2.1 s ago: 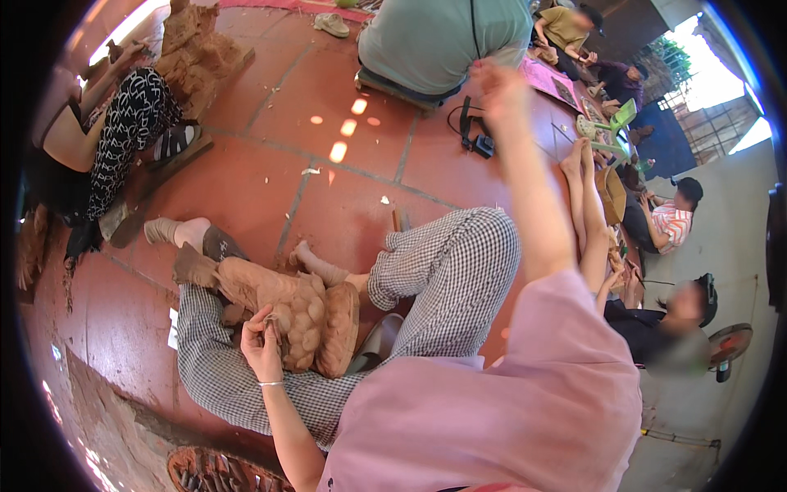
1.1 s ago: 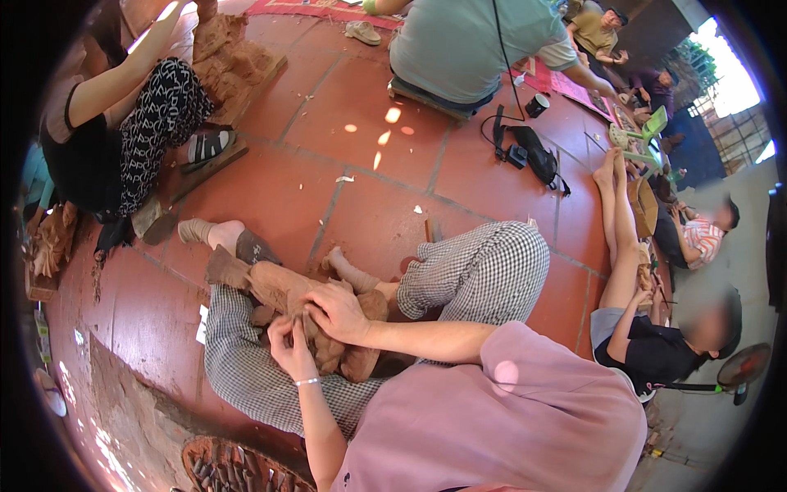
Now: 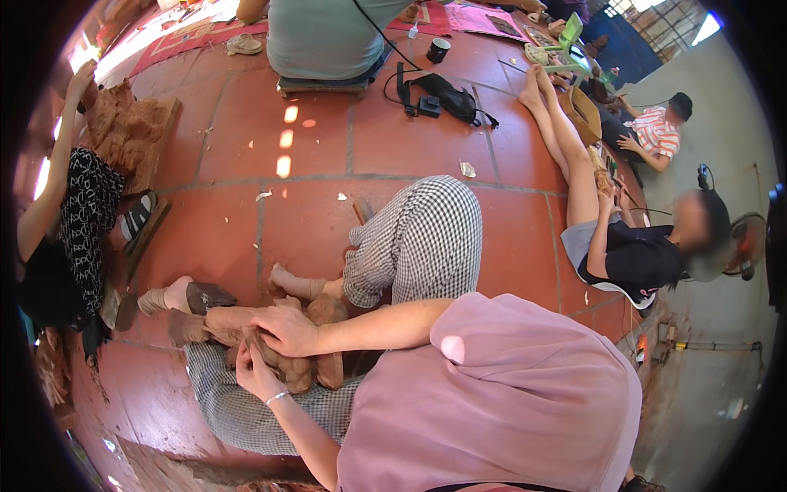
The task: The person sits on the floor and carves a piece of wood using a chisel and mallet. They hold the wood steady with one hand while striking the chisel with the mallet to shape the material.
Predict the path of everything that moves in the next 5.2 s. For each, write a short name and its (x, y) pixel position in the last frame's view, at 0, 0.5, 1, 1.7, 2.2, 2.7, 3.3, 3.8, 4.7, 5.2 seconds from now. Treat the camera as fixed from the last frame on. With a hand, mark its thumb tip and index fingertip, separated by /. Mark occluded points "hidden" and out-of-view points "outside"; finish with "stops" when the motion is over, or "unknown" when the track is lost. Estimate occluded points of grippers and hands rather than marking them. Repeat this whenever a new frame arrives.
left hand: (251, 345)/(257, 345) (256, 347)/(259, 350) (251, 339)/(256, 345) (265, 347)/(266, 353) (264, 346)/(264, 353) (264, 352)/(262, 361) (262, 353)/(260, 363) (259, 356)/(259, 366) (253, 342)/(255, 351) (264, 345)/(264, 351)

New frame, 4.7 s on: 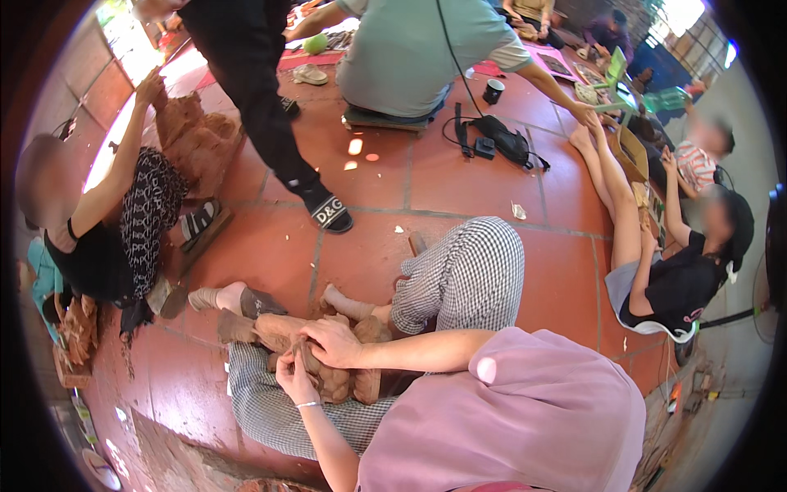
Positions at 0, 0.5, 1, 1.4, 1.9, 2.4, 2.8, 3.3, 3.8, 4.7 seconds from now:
carved wooden statue: (299, 338) (302, 345) (303, 347) (307, 354) (294, 350) (302, 348) (299, 343) (307, 348) stops
small folded sandpaper strip: (296, 351) (303, 348) (307, 342) (301, 378) (311, 353) (309, 341) (306, 338) (302, 335) (301, 337) (305, 365)
left hand: (297, 351)/(297, 359) (307, 355)/(306, 360) (309, 343)/(308, 348) (301, 381)/(299, 380) (320, 356)/(317, 360) (318, 349)/(315, 354) (308, 334)/(306, 337) (306, 340)/(306, 346) (301, 342)/(301, 347) (308, 364)/(308, 369)
right hand: (310, 345)/(302, 333) (316, 340)/(304, 331) (316, 338)/(305, 327) (318, 323)/(310, 311) (319, 320)/(311, 308) (318, 317)/(310, 306) (315, 321)/(308, 313) (316, 329)/(309, 320) (317, 329)/(309, 321) (311, 337)/(307, 332)

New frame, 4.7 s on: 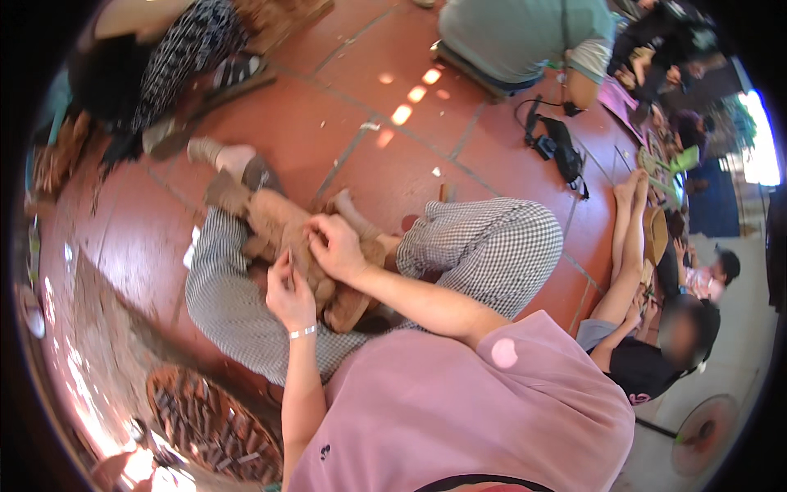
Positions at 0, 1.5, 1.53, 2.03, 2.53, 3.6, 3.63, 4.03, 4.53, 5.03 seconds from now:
left hand: (294, 262)/(291, 267) (291, 263)/(285, 267) (291, 261)/(285, 265) (296, 273)/(287, 278) (281, 261)/(278, 260) (264, 239)/(240, 233) (264, 240)/(240, 234) (262, 241)/(245, 233) stops
right hand: (312, 235)/(311, 228) (310, 237)/(308, 227) (311, 236)/(309, 226) (313, 236)/(311, 227) (282, 278)/(289, 252) (290, 272)/(287, 269) (290, 273)/(286, 269) (287, 271)/(283, 263) (286, 281)/(284, 271) (291, 283)/(285, 273)

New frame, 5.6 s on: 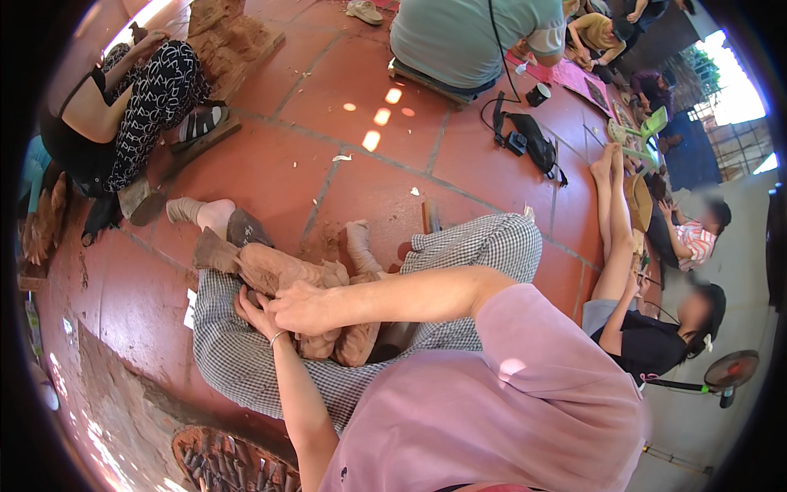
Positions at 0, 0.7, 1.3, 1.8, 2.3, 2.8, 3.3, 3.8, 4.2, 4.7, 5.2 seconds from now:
carved wooden statue: (295, 289) (304, 294) (293, 302) (290, 310) (287, 338) stops
left hand: (258, 293)/(243, 287) (263, 294)/(247, 287) (265, 284)/(248, 279) (264, 271)/(253, 266) (234, 427)/(239, 417) (375, 478)/(377, 476) (375, 459)/(367, 468) (381, 454)/(379, 460) (387, 450)/(387, 455) (391, 443)/(379, 463) (390, 439)/(380, 457)
right hand: (296, 329)/(291, 321) (302, 320)/(295, 322) (313, 287)/(303, 287) (308, 297)/(297, 297) (312, 268)/(303, 275) (291, 185)/(288, 180) (293, 172)/(291, 168) (296, 167)/(297, 164) (297, 172)/(297, 166) (303, 178)/(296, 174) (299, 184)/(288, 179)

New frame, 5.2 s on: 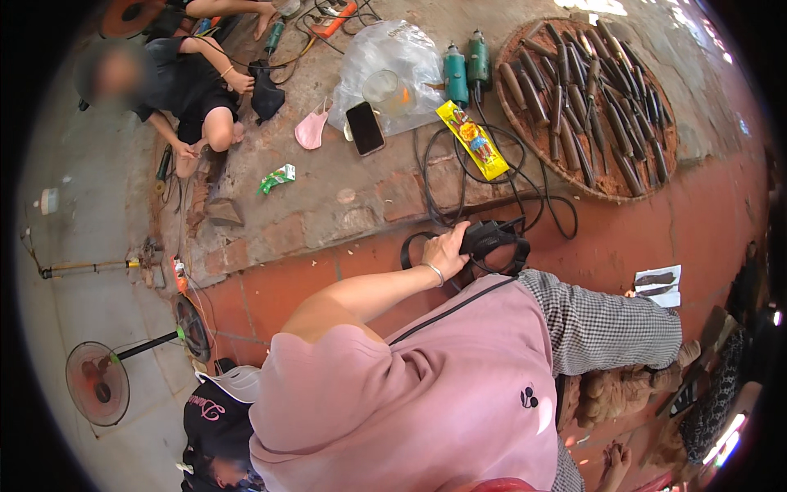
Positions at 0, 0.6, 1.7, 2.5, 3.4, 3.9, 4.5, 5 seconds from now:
small folded sandpaper strip: hidden hidden hidden hidden hidden hidden (630, 452) (613, 427)
black pouch with strap: (484, 240) (491, 246) (484, 253) (492, 243) (478, 237) (482, 242) (553, 308) hidden
left hand: (468, 254)/(467, 221) (464, 259)/(477, 235) (462, 284)/(467, 278) (473, 259)/(474, 231) (456, 247)/(473, 216) (458, 253)/(477, 217) (657, 314)/(675, 319) (612, 375)/(623, 369)
right hand: (615, 448)/(622, 443) (615, 455)/(615, 456) (609, 463)/(610, 462) (605, 466)/(607, 464) (594, 471)/(598, 464) (599, 462)/(602, 461) (628, 447)/(625, 452) (611, 420)/(611, 420)

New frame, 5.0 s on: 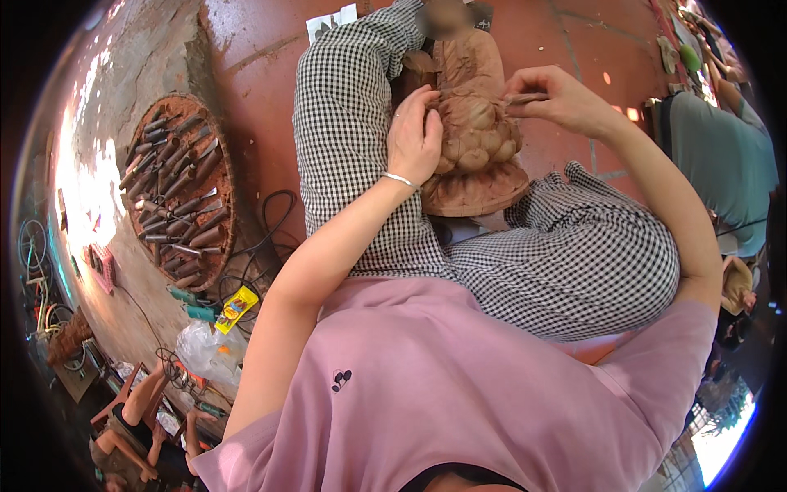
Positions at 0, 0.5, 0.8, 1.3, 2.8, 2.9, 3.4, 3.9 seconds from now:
small folded sandpaper strip: (526, 98) (503, 123) (498, 129) (480, 134) (453, 128) (460, 124) (445, 123) (458, 108)
left hand: (439, 118)/(433, 96) (430, 118)/(438, 98) (436, 117)/(443, 98) (438, 117)/(446, 100) (432, 122)/(433, 100) (429, 122)/(430, 100) (424, 121)/(427, 103) (421, 120)/(424, 104)
right hand: (512, 108)/(515, 103) (500, 127)/(498, 112) (496, 127)/(491, 116) (489, 124)/(492, 112) (473, 124)/(466, 114) (478, 123)/(471, 113) (453, 128)/(457, 114) (462, 127)/(464, 112)

